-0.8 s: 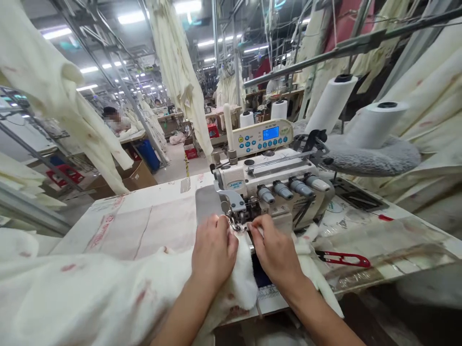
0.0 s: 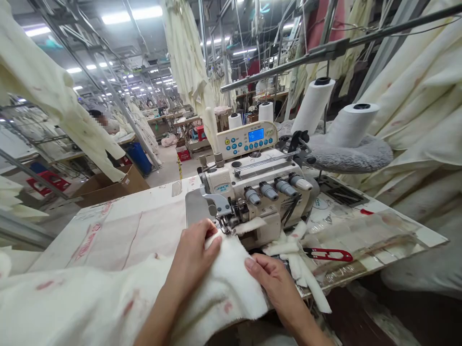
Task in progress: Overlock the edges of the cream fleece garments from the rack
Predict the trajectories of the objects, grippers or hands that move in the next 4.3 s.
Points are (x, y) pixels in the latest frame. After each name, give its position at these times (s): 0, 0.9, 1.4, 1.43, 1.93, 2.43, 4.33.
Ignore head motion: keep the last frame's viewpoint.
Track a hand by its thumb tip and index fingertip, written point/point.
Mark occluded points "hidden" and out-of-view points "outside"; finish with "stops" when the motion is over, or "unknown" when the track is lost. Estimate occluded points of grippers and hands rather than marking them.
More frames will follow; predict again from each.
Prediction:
cream fleece garment: (126, 303) (117, 325) (96, 330) (98, 330) (100, 312) (76, 303) (15, 343)
left hand: (218, 235)/(216, 238) (239, 308)/(249, 297) (219, 244)/(220, 239) (215, 236)/(215, 231) (205, 208)/(203, 206) (187, 194)/(181, 190) outside
right hand: (246, 257)/(255, 277) (250, 296)/(251, 317) (266, 281)/(254, 287) (265, 280)/(254, 286) (245, 243)/(238, 241) (250, 284)/(241, 278) outside

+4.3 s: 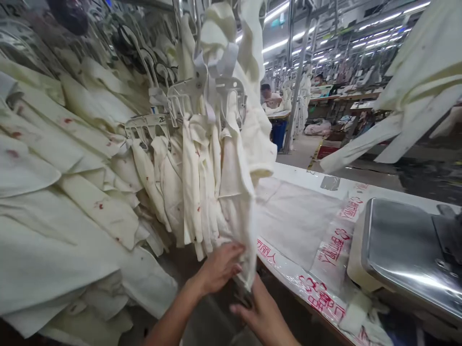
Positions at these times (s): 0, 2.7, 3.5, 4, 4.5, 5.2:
cream fleece garment: hidden (228, 236) (257, 237) (270, 219) (268, 218) (265, 223)
left hand: (236, 254)/(237, 249) (184, 194)/(182, 193) unknown
right hand: (238, 296)/(239, 270) (318, 316)/(280, 287) outside outside (444, 335)/(419, 324) outside/(428, 345)

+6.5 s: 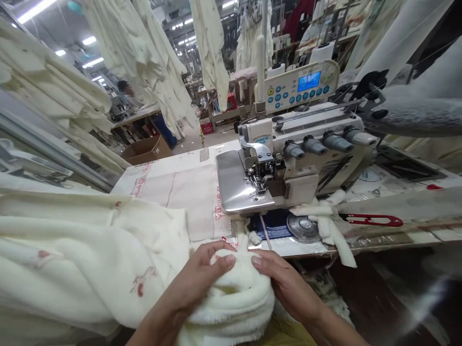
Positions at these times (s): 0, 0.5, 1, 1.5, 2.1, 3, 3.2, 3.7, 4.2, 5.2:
cream fleece garment: (115, 264) (119, 261) (117, 263) (121, 260) (123, 261) (120, 261) (118, 262) (110, 262) (156, 270) (164, 230)
left hand: (235, 255)/(233, 251) (236, 256)/(231, 254) (240, 261)/(234, 266) (243, 269)/(233, 265) (244, 274)/(234, 274) (244, 277)/(232, 277) (240, 273)/(232, 274) (236, 241)/(237, 235) unknown
right hand: (253, 257)/(241, 260) (251, 258)/(246, 275) (251, 259)/(245, 272) (250, 262)/(244, 276) (248, 268)/(252, 282) (245, 270)/(247, 281) (251, 265)/(248, 274) (271, 263)/(256, 238) (301, 237)/(286, 238) (273, 189)/(276, 197)

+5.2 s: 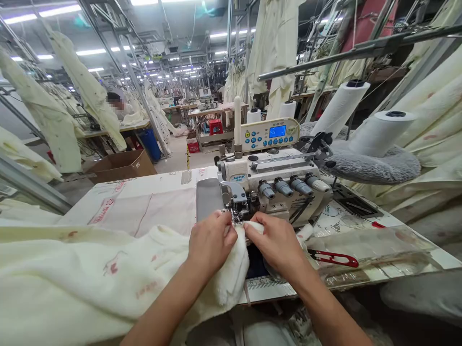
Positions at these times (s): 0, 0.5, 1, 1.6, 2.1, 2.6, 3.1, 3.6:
cream fleece garment: (119, 279) (142, 273) (120, 279) (131, 280) (130, 286) (127, 286) (134, 275) (135, 270)
left hand: (229, 227)/(230, 230) (228, 222)/(230, 227) (225, 221)/(227, 223) (234, 276)/(243, 265) (247, 294)/(258, 284) (247, 287)/(251, 273) (215, 266)/(236, 237) (213, 266)/(235, 235)
right hand: (247, 225)/(250, 234) (250, 221)/(247, 225) (239, 253)/(240, 266) (252, 267)/(245, 273) (256, 293)/(246, 296) (274, 281)/(261, 280) (264, 263)/(255, 259) (263, 260)/(256, 257)

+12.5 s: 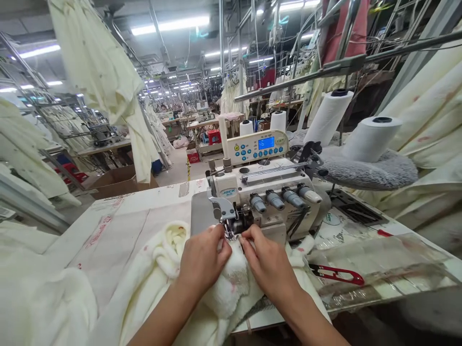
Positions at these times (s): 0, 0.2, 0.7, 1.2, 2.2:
cream fleece garment: (159, 279) (160, 285) (162, 302) (163, 319) (173, 282)
left hand: (221, 240)/(222, 245) (220, 237)/(221, 241) (222, 314)/(233, 302) (238, 336)/(247, 325) (231, 271)/(227, 250)
right hand: (244, 238)/(241, 241) (249, 242)/(244, 237) (242, 306)/(240, 306) outside (267, 295)/(251, 289)

